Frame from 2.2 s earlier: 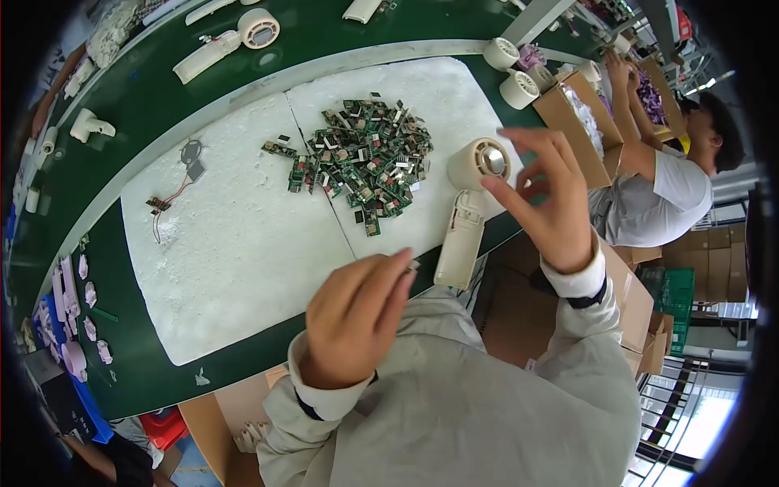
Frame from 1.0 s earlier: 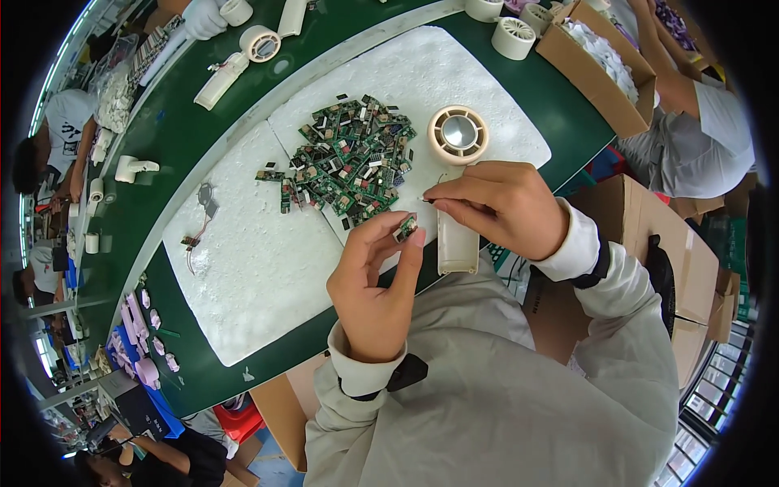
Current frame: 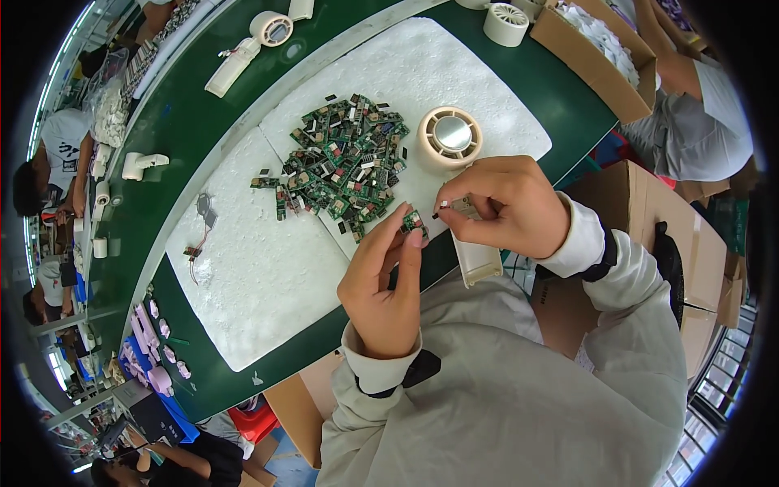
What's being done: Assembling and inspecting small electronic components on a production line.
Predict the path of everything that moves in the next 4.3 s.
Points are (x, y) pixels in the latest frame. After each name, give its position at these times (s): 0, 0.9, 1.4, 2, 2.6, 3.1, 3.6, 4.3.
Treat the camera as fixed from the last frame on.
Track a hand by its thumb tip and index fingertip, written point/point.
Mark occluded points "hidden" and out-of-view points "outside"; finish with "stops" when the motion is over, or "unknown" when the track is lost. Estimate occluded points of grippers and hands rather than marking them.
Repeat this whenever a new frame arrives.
cream handheld fan housing: (460, 183) (463, 215) (464, 217) (461, 215) (463, 213) (457, 202) (457, 204) (494, 173)
small green circuit board: (414, 224) (439, 250) (443, 251) (430, 240) (429, 233) (434, 234) (440, 236) (499, 205)
left hand: (419, 239)/(407, 208) (422, 265)/(426, 238) (428, 266)/(433, 240) (424, 260)/(424, 228) (421, 252)/(419, 219) (424, 251)/(421, 223) (429, 262)/(428, 233) (399, 250)/(380, 225)
right hand: (455, 222)/(446, 207) (459, 244)/(453, 231) (458, 248)/(450, 234) (459, 247)/(451, 236) (469, 251)/(456, 244) (462, 232)/(454, 226) (463, 237)/(460, 232) (503, 192)/(498, 182)

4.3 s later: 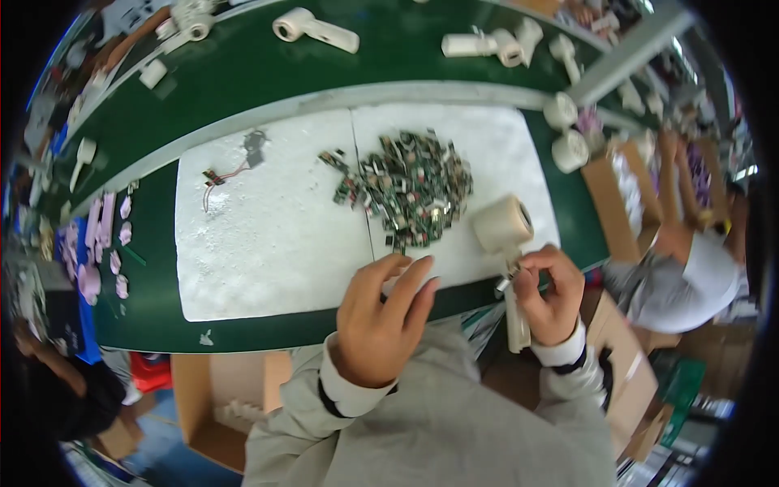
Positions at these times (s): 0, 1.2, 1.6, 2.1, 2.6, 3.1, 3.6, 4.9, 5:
cream handheld fan housing: (510, 258) (320, 43) stops
cream handheld fan housing: hidden (139, 83) (139, 83) (173, 52) (111, 121) (494, 268) (470, 277) (478, 260) (473, 255)
small green circuit board: (504, 284) (301, 27) stops
small green circuit board: hidden hidden (287, 284) (265, 278) (288, 304) (344, 327) (403, 346) (443, 330) (442, 328)
left hand: (421, 285)/(425, 257) (401, 276)/(406, 251) (302, 313)/(290, 291) (279, 304)/(261, 283) (296, 314)/(282, 296) (359, 355)/(361, 342) (391, 349)/(405, 337) (429, 335)/(450, 322) (430, 334)/(452, 319)
right hand: (517, 275)/(519, 266) (219, 8)/(220, 8) (219, 53)/(228, 37) (194, 60)/(209, 30) (218, 65)/(221, 43) (537, 286)/(561, 242) (523, 280)/(527, 248) (464, 297)/(444, 271) (465, 292)/(447, 269)

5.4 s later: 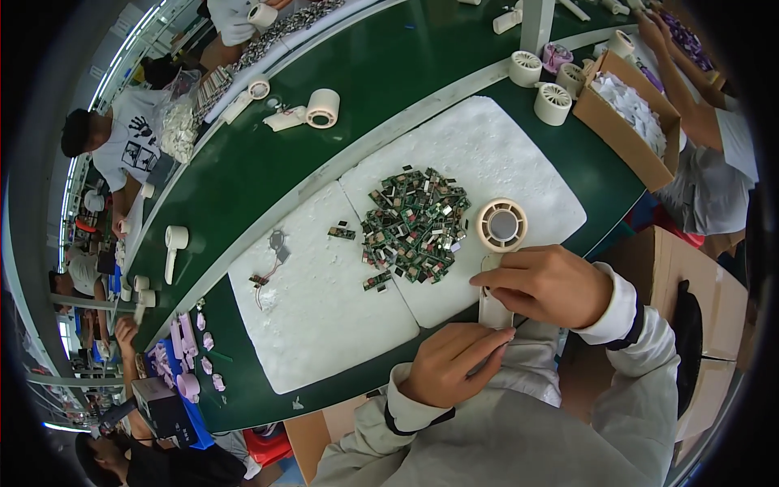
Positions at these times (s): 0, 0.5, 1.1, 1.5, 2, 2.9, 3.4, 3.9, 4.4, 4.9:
cream handheld fan housing: (498, 259) (496, 256) (493, 259) (496, 268) (493, 285) (492, 279) (503, 292) (507, 286) (518, 298) (505, 293)
small green circuit board: (479, 325) (465, 311) (447, 295) (460, 303) (485, 309) (463, 282) (478, 293) (471, 298) (515, 287) (510, 276)
left hand: (496, 345)/(509, 327) (499, 343)/(516, 323) (461, 306)/(449, 282) (474, 303)/(464, 287) (486, 311)/(481, 298) (476, 286)/(466, 269) (470, 312)/(471, 283) (464, 310)/(467, 286) (496, 309)/(501, 295) (502, 293)/(507, 280)
right hand: (506, 300)/(482, 281) (490, 291)/(479, 277) (484, 288)/(478, 271) (497, 292)/(491, 283) (502, 287)/(497, 284) (506, 259)/(500, 254) (500, 301)/(497, 290) (498, 300)/(495, 293) (530, 283)/(527, 275) (519, 268)/(514, 262)

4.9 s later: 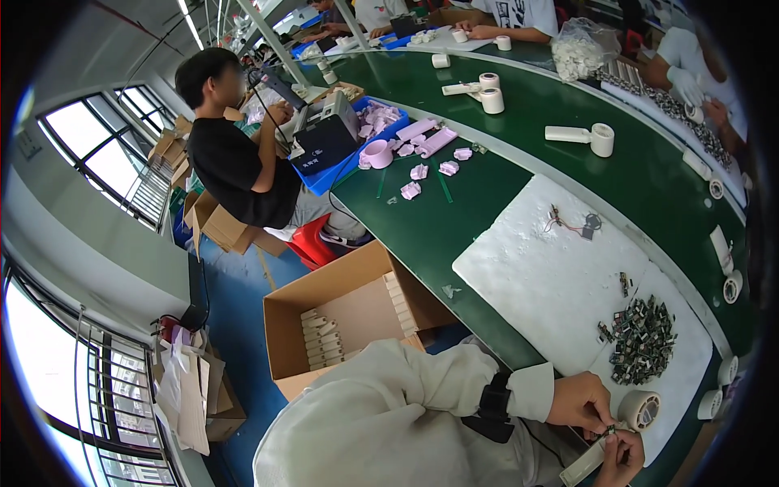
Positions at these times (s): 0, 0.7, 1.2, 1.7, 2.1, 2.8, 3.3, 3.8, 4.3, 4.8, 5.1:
cream handheld fan housing: (616, 433) (623, 422) (623, 424) (621, 431) (617, 443) (601, 422) (602, 426) (629, 437) hidden (692, 266) (700, 264)
small green circuit board: (609, 431) (609, 414) (614, 423) (618, 423) (612, 424) (601, 426) (604, 430) hidden hidden hidden hidden
left hand: (598, 430)/(607, 429) (607, 414)/(618, 409) (605, 423)/(615, 418) (606, 425)/(620, 418) (601, 432)/(620, 425) (586, 425)/(605, 420) (585, 428)/(608, 422) (593, 442)/(622, 424) (584, 360)/(601, 338) (576, 366)/(590, 354) (578, 369)/(590, 357)
right hand: (615, 434)/(616, 429) (606, 430)/(615, 421) (613, 439)/(617, 431) (614, 436)/(620, 428) (612, 448)/(619, 444) (599, 444)/(612, 438) (603, 445)/(614, 441) (620, 453)/(619, 456) unknown

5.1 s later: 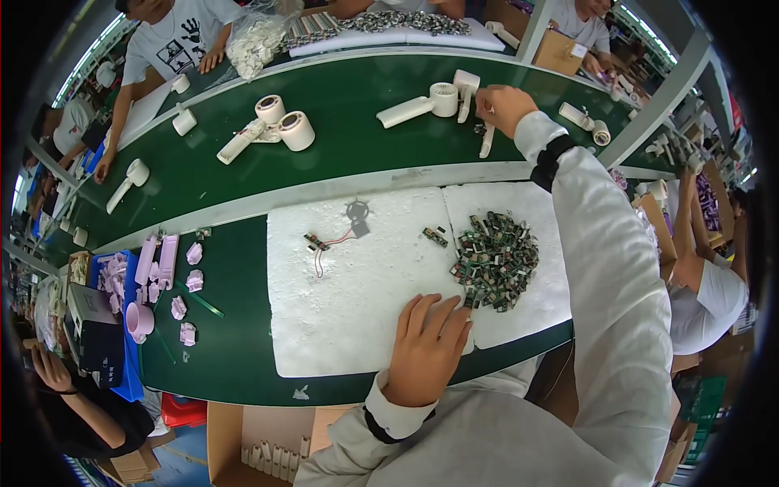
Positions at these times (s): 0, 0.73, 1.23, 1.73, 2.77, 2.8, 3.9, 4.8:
cream handheld fan housing: (488, 128) (507, 115) (507, 115) (507, 115) hidden hidden hidden hidden
cream handheld fan housing: (422, 106) (444, 111) (500, 143) (576, 292) (549, 306) (549, 306) (547, 302) (542, 327)
small green circuit board: hidden hidden hidden (482, 321) (520, 347) (520, 347) (514, 337) (516, 334)
left hand: (463, 327)/(464, 313) (482, 332)/(496, 310) (478, 332)/(489, 312) (464, 336)/(476, 312) (516, 352)/(527, 335) (516, 352)/(527, 336) (508, 348)/(514, 326) (507, 342)/(518, 320)
right hand: (484, 117)/(477, 99) (436, 128)/(409, 114) (507, 156)/(516, 127) (565, 330)/(580, 320) (534, 327)/(533, 312) (535, 328)/(532, 314) (533, 321)/(532, 307) (535, 343)/(534, 335)

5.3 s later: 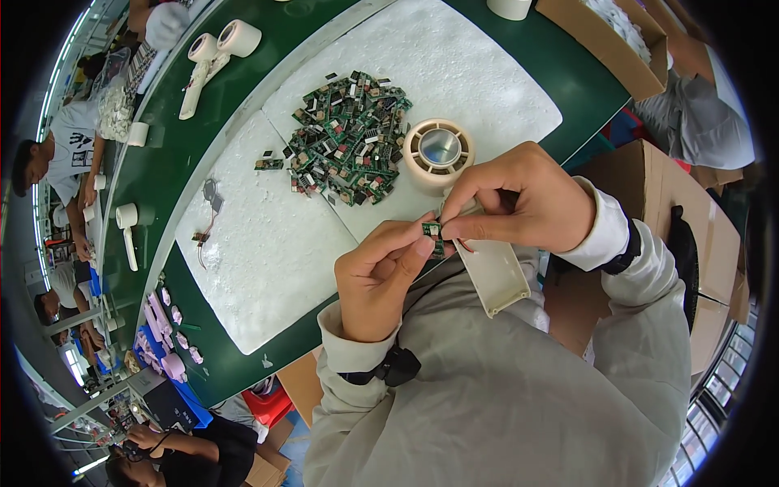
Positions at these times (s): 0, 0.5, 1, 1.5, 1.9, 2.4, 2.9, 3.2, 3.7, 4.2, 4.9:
cream handheld fan housing: (463, 209) (462, 201) (461, 195) (451, 192) (459, 190) (464, 191) (466, 193) (464, 192) (489, 162) outside (241, 46)
small green circuit board: (433, 235) (430, 222) (427, 220) (426, 219) (428, 216) (425, 215) (436, 217) (437, 221) (470, 188) hidden hidden
left hand: (423, 250)/(426, 223) (422, 239)/(420, 210) (421, 233)/(417, 204) (422, 234)/(416, 202) (423, 233)/(420, 200) (421, 230)/(413, 198) (427, 236)/(419, 205) (429, 245)/(429, 216) (385, 234)/(368, 195) (344, 231)/(333, 214) (361, 241)/(344, 223)
right hand: (460, 234)/(451, 221) (461, 227)/(455, 215) (480, 241)/(481, 230) (471, 246)/(463, 229) (460, 240)/(439, 234) (461, 231)/(450, 222) (464, 217)/(459, 191) (463, 232)/(476, 219) (502, 174)/(509, 136) outside outside

